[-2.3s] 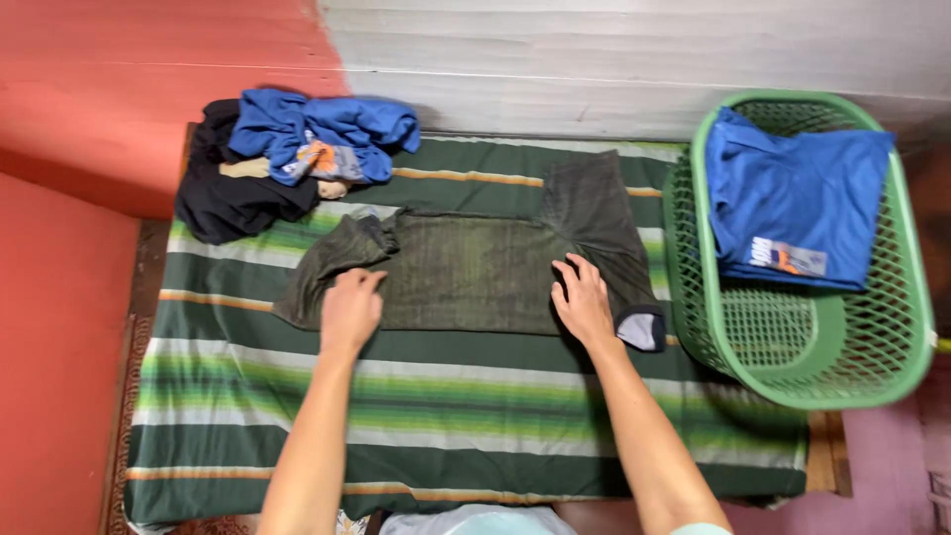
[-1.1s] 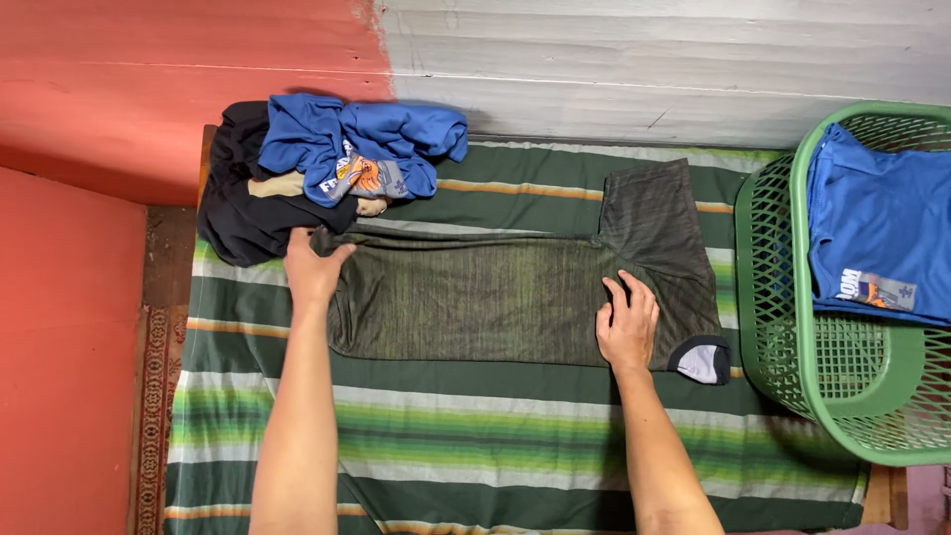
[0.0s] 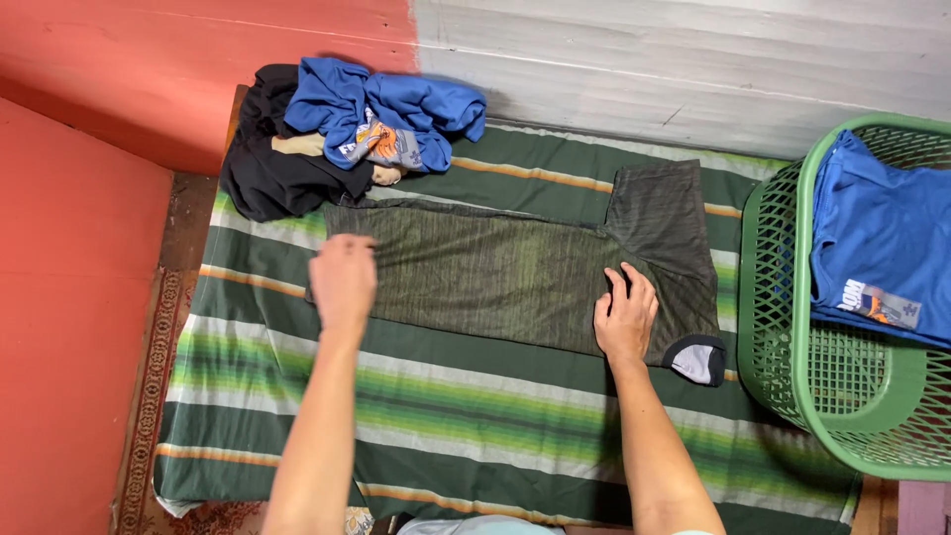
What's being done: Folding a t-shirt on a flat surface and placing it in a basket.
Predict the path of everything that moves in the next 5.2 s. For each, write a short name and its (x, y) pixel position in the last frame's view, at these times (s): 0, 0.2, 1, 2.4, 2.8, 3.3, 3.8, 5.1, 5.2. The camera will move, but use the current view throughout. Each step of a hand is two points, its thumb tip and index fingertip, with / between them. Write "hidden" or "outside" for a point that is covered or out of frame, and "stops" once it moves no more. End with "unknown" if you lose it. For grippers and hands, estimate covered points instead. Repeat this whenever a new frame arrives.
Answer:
left hand: (365, 251)/(368, 243) (371, 221)/(378, 200) (460, 265)/(457, 243) (452, 275)/(439, 236) (456, 270)/(439, 233) (464, 272)/(444, 234) (478, 262)/(469, 222) stops
right hand: (606, 296)/(609, 272) (609, 296)/(611, 272) (611, 300)/(613, 276) (660, 302)/(688, 271) (682, 356)/(686, 317) (676, 349)/(685, 301) (632, 302)/(653, 262) (615, 229)/(635, 192) (629, 224)/(652, 187)

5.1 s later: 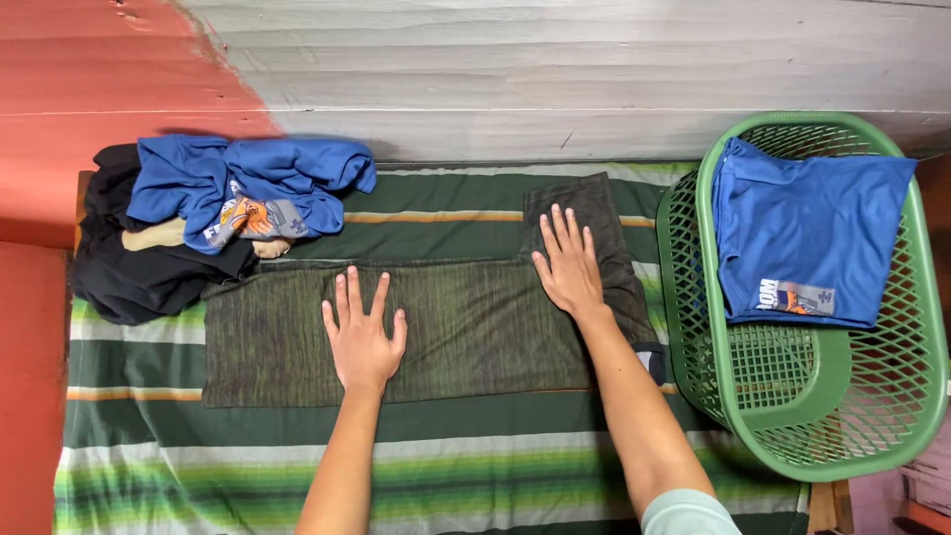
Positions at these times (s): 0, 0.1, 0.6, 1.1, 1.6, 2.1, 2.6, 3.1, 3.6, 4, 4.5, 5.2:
left hand: (399, 312)/(384, 273) (399, 312)/(384, 274) (397, 314)/(384, 274) (399, 311)/(383, 270) (306, 321)/(277, 277) (289, 336)/(257, 296) (372, 366)/(356, 321) (383, 326)/(363, 288) (394, 334)/(367, 295) (247, 324)/(200, 300) (397, 335)/(381, 297) (395, 333)/(383, 294)
right hand: (535, 249)/(548, 208) (550, 240)/(565, 199) (558, 222)/(580, 186) (521, 319)/(529, 279) (521, 316)/(527, 275) (523, 316)/(529, 276) (524, 315)/(529, 274) (523, 314)/(529, 274) (521, 316)/(527, 275) (524, 315)/(529, 274) (515, 315)/(531, 270) (584, 322)/(609, 287)

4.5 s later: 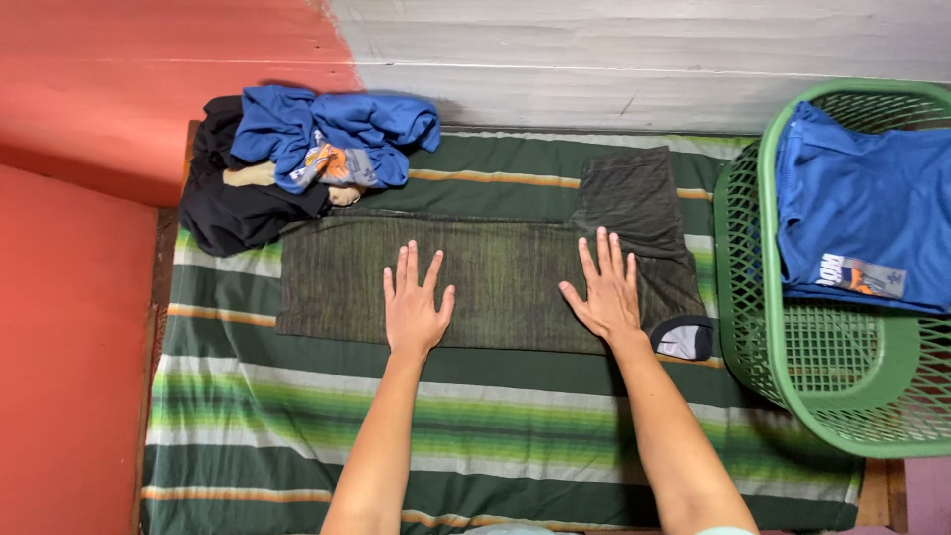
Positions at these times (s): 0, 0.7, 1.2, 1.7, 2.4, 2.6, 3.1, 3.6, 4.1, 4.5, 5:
left hand: (451, 288)/(439, 251) (449, 287)/(440, 249) (449, 287)/(440, 249) (452, 291)/(441, 252) (364, 263)/(337, 228) (450, 287)/(427, 248) (373, 271)/(344, 243) (461, 280)/(448, 243) stops
right hand: (566, 279)/(585, 235) (634, 292)/(664, 258) (611, 272)/(632, 233) (533, 286)/(538, 245) (533, 290)/(536, 249) (534, 287)/(538, 248) (537, 284)/(541, 244) (622, 286)/(641, 248) (591, 288)/(610, 246) (504, 289)/(518, 247) (574, 285)/(594, 245)

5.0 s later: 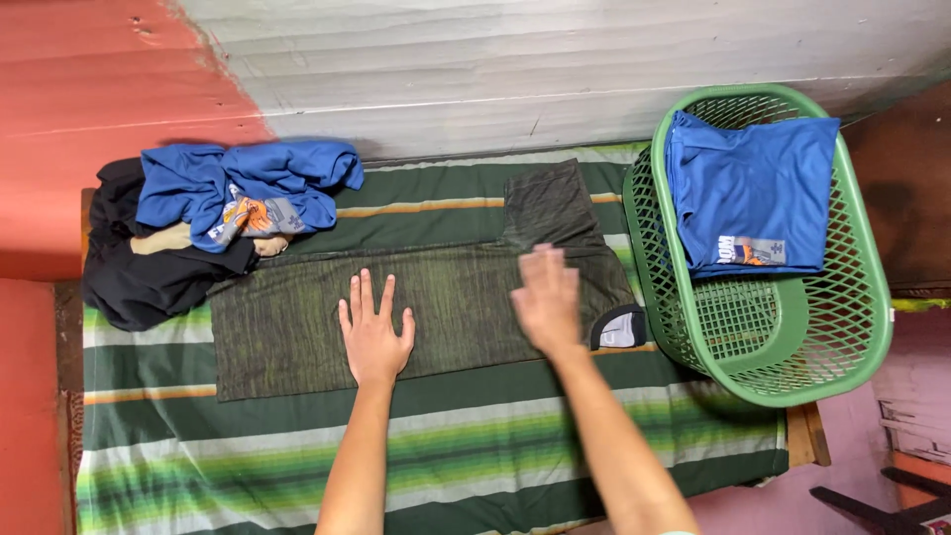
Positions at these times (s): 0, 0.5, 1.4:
right hand: (514, 295)/(526, 254) (568, 277)/(586, 246) (476, 309)/(474, 268)

